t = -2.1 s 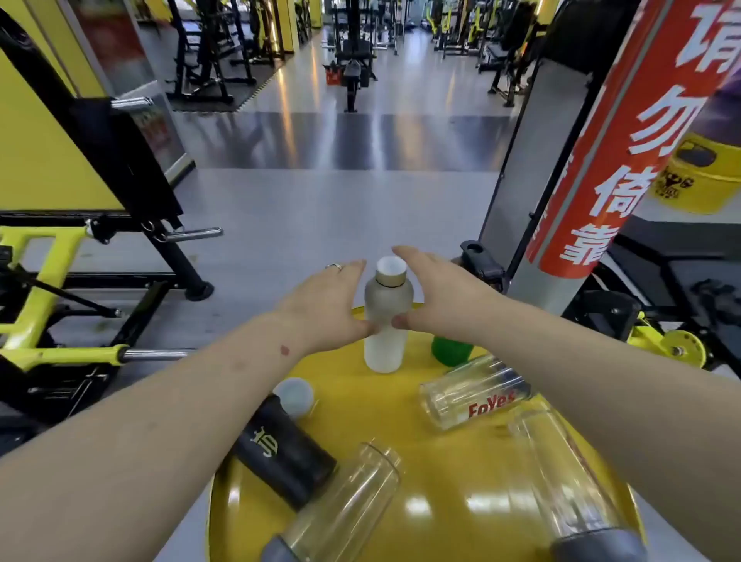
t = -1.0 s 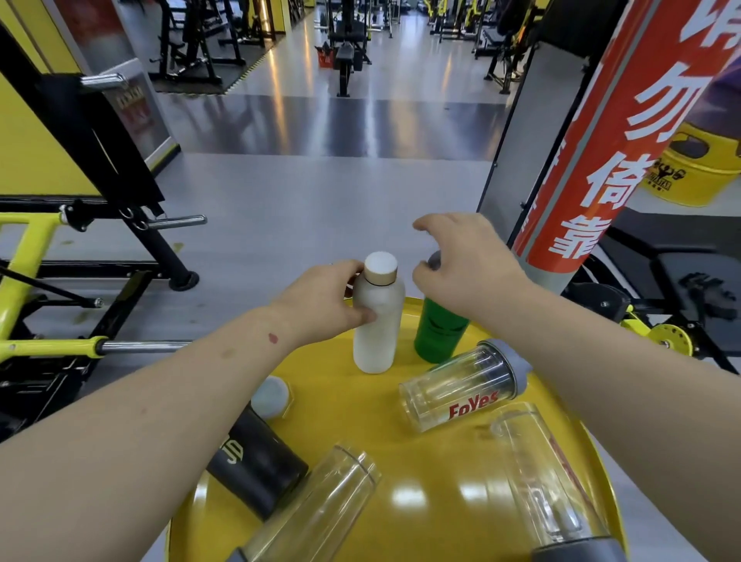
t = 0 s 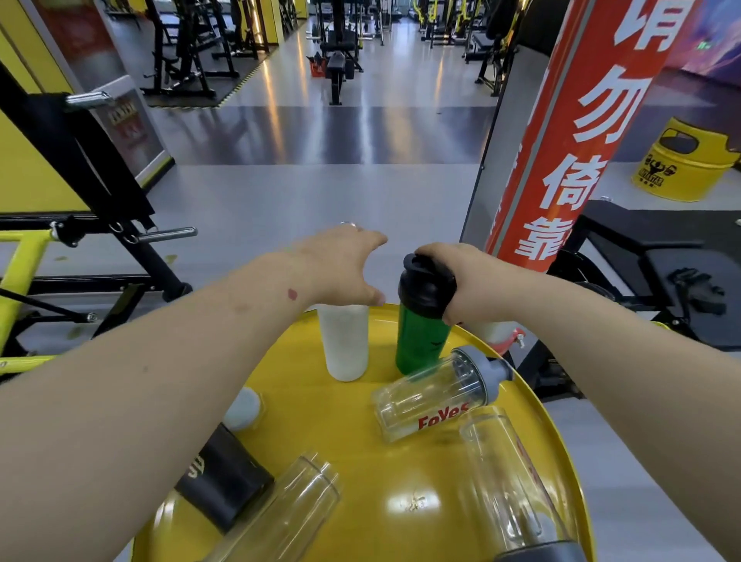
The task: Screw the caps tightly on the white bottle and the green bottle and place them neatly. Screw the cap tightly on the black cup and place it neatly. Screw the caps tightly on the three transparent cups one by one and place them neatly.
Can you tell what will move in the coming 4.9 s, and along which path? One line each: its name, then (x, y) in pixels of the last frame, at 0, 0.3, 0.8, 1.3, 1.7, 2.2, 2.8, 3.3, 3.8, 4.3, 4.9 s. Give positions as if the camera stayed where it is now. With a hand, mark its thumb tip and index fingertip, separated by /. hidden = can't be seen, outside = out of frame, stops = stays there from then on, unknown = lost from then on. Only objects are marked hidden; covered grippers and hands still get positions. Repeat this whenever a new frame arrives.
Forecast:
green shaker bottle with black lid: (423, 317) (417, 320) (408, 320) stops
black shaker cup: (219, 474) (219, 474) (219, 474) (219, 474) (219, 474) (197, 466) (271, 361) (277, 345) (266, 351) (269, 342) (269, 342)
clear shaker cup with grey lid: (278, 521) (278, 521) (278, 521) (278, 521) (278, 521) (278, 521) (278, 521) (278, 521) (278, 521) (266, 547) (253, 449)
left hand: (387, 295)/(385, 231) (360, 309)/(357, 265) (358, 309)/(357, 258) (319, 322)/(318, 256) (193, 383)/(203, 329) (167, 428)/(174, 410) (250, 348)/(257, 310) (247, 359)/(259, 327) (225, 365)/(241, 333) outside/(249, 515) (217, 469)/(235, 414)
right hand: (439, 320)/(416, 254) (422, 316)/(404, 258) (421, 319)/(398, 257) (373, 304)/(365, 235) (223, 410)/(218, 365) (196, 501)/(229, 453) (271, 391)/(296, 355) (273, 369)/(299, 350) (284, 391)/(301, 384) (313, 536)/(272, 467) (288, 495)/(286, 416)

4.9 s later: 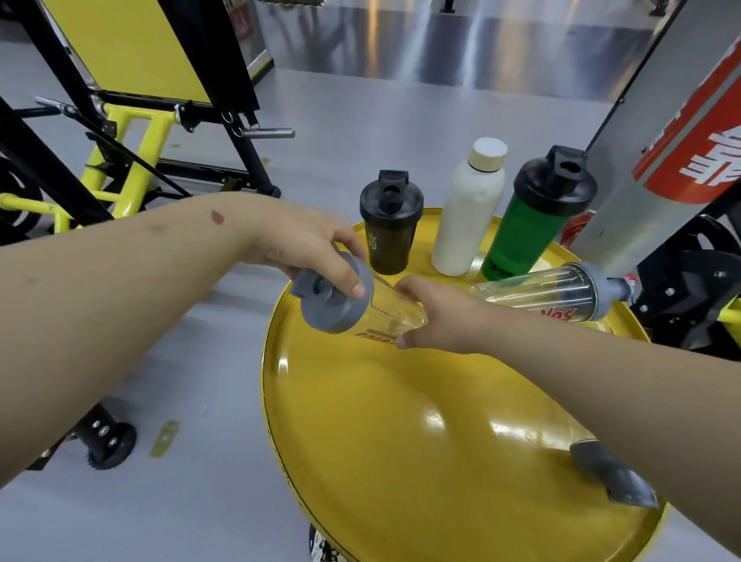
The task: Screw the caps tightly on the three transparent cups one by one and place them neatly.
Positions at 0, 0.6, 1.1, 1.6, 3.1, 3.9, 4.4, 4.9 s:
clear shaker cup with grey lid: (364, 305) (376, 291) (374, 310) (362, 326) (423, 355) stops
clear shaker cup with grey lid: (551, 295) (551, 295) (551, 295) (551, 295) (581, 309) (533, 307) (490, 321) (482, 335)
left hand: (361, 291)/(368, 261) (389, 267)/(390, 229) (346, 307)/(385, 253) (342, 312)/(376, 256) (537, 309)/(519, 268) (477, 286)/(472, 277) (469, 278)/(459, 271) (465, 292)/(460, 285)
right hand: (394, 343)/(396, 285) (391, 322)/(376, 247) (371, 332)/(373, 251) (363, 341)/(381, 274) (616, 284)/(617, 289) (539, 303)/(550, 245) (521, 278)/(508, 284) (514, 296)/(504, 298)

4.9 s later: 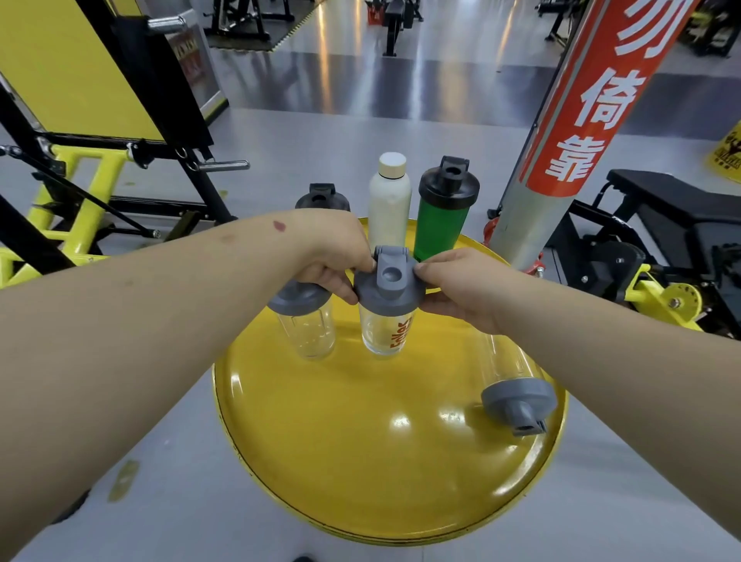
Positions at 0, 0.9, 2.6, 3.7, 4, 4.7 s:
clear shaker cup with grey lid: (513, 380) (513, 380) (485, 300) (478, 309) (471, 317) (471, 317)
left hand: (372, 269)/(372, 267) (490, 342)/(489, 323) unknown
right hand: (413, 270)/(410, 275) (531, 329)/(513, 307) (497, 243)/(498, 264) (502, 265)/(502, 274) (509, 252)/(511, 265) (338, 292)/(357, 247)

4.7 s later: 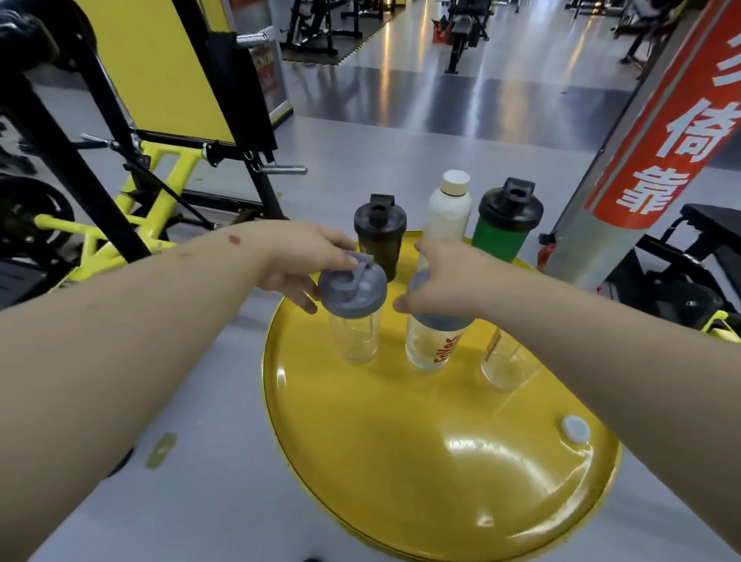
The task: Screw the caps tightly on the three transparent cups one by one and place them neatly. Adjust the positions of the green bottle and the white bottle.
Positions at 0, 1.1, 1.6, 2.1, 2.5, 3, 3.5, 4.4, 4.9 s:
clear shaker cup with grey lid: (354, 308) (347, 300) (356, 327) stops
clear shaker cup with grey lid: (511, 358) (511, 358) (511, 358) (511, 358) (511, 358) (511, 358) (511, 358) (550, 339) (550, 338)
left hand: (359, 267)/(357, 253) (346, 260)/(334, 268) (407, 251)/(416, 247) (407, 285)/(421, 275) (424, 240)/(434, 239) (539, 260)/(515, 276) (550, 271)/(521, 282) (559, 286)/(528, 300) (518, 212)/(496, 226)
right hand: (393, 301)/(414, 259) (348, 289)/(363, 268) (468, 261)/(470, 271) (463, 296)/(461, 293) (501, 237)/(510, 243) (579, 238)/(571, 252) (577, 276)/(586, 264) (587, 304)/(588, 306) (580, 223)/(581, 248)

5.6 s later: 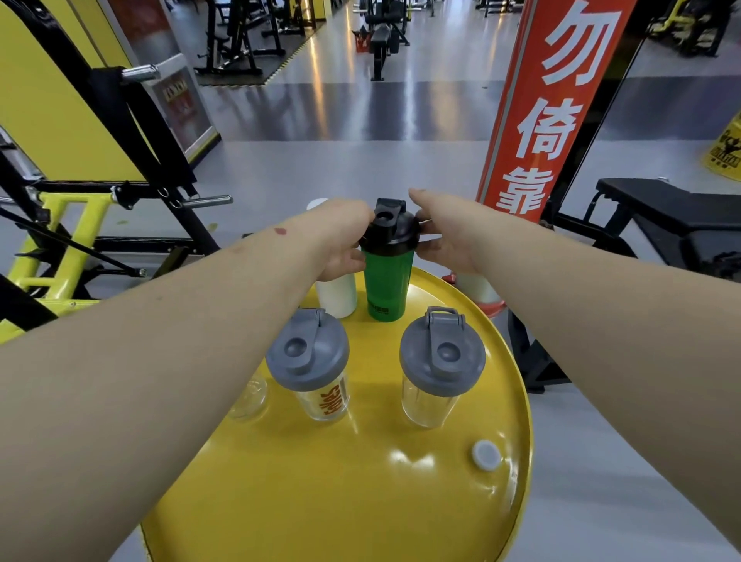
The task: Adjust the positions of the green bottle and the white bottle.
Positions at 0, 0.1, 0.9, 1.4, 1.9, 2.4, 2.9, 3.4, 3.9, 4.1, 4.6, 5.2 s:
white bottle: (337, 290) (337, 290) (337, 290) (337, 290) (337, 290) (337, 290) (337, 290) (321, 258) (318, 260) stops
green shaker bottle with black lid: (389, 261) (389, 262) (423, 266) (427, 266) (401, 289) stops
clear shaker cup with grey lid: (314, 366) (314, 366) (314, 366) (314, 366) (314, 366) (314, 366) (314, 366) (314, 366) (314, 366) (314, 366) (314, 366) (332, 366)
left hand: (377, 231)/(382, 233) (375, 231)/(384, 232) (407, 235)/(418, 241) (407, 233)/(420, 240) (382, 218)/(384, 232) (304, 189)/(310, 191) (304, 209)/(304, 215) (312, 214)/(319, 222) (314, 222)/(319, 226) (306, 237)/(304, 245) (291, 312)/(300, 312) (297, 329)/(317, 327)
right hand: (412, 195)/(410, 217) (410, 192)/(412, 214) (446, 198)/(450, 218) (456, 199)/(456, 220) (454, 176)/(463, 201) (356, 144)/(366, 182) (339, 182)/(354, 221) (329, 176)/(345, 220) (333, 187)/(352, 224) (334, 208)/(362, 244) (308, 258)/(336, 313) (318, 269)/(357, 318)

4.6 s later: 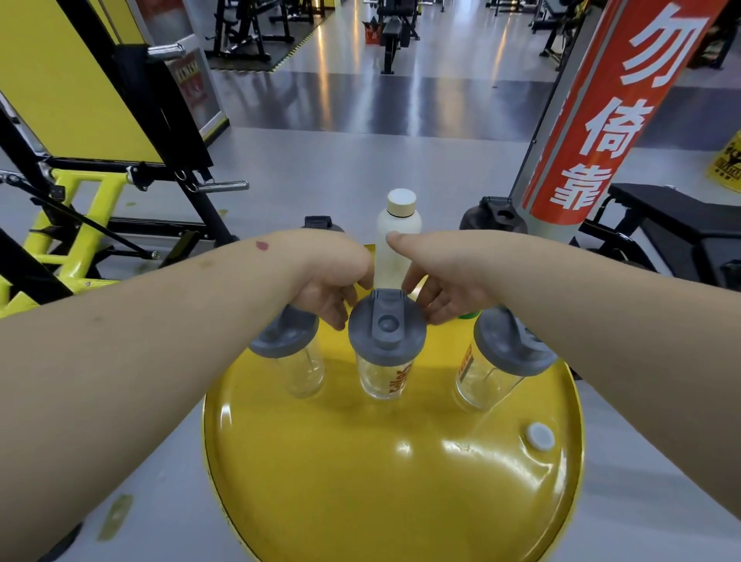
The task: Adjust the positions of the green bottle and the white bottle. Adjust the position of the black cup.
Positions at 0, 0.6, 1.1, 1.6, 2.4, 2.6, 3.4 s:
black shaker cup: (320, 225) (320, 225) (320, 225) (320, 225) (292, 250) stops
clear shaker cup with grey lid: (386, 344) (401, 346) stops
left hand: (368, 292)/(369, 293) (376, 308)/(388, 308) (363, 274)/(369, 278) (268, 225)/(275, 224) (280, 239)/(295, 237) (278, 239)/(292, 236) (276, 290)/(288, 311)
right hand: (391, 240)/(407, 296) (403, 251)/(427, 301) (402, 235)/(428, 290) (322, 196)/(340, 219) (324, 206)/(325, 230) (325, 207)/(328, 234) (290, 247)/(320, 301)

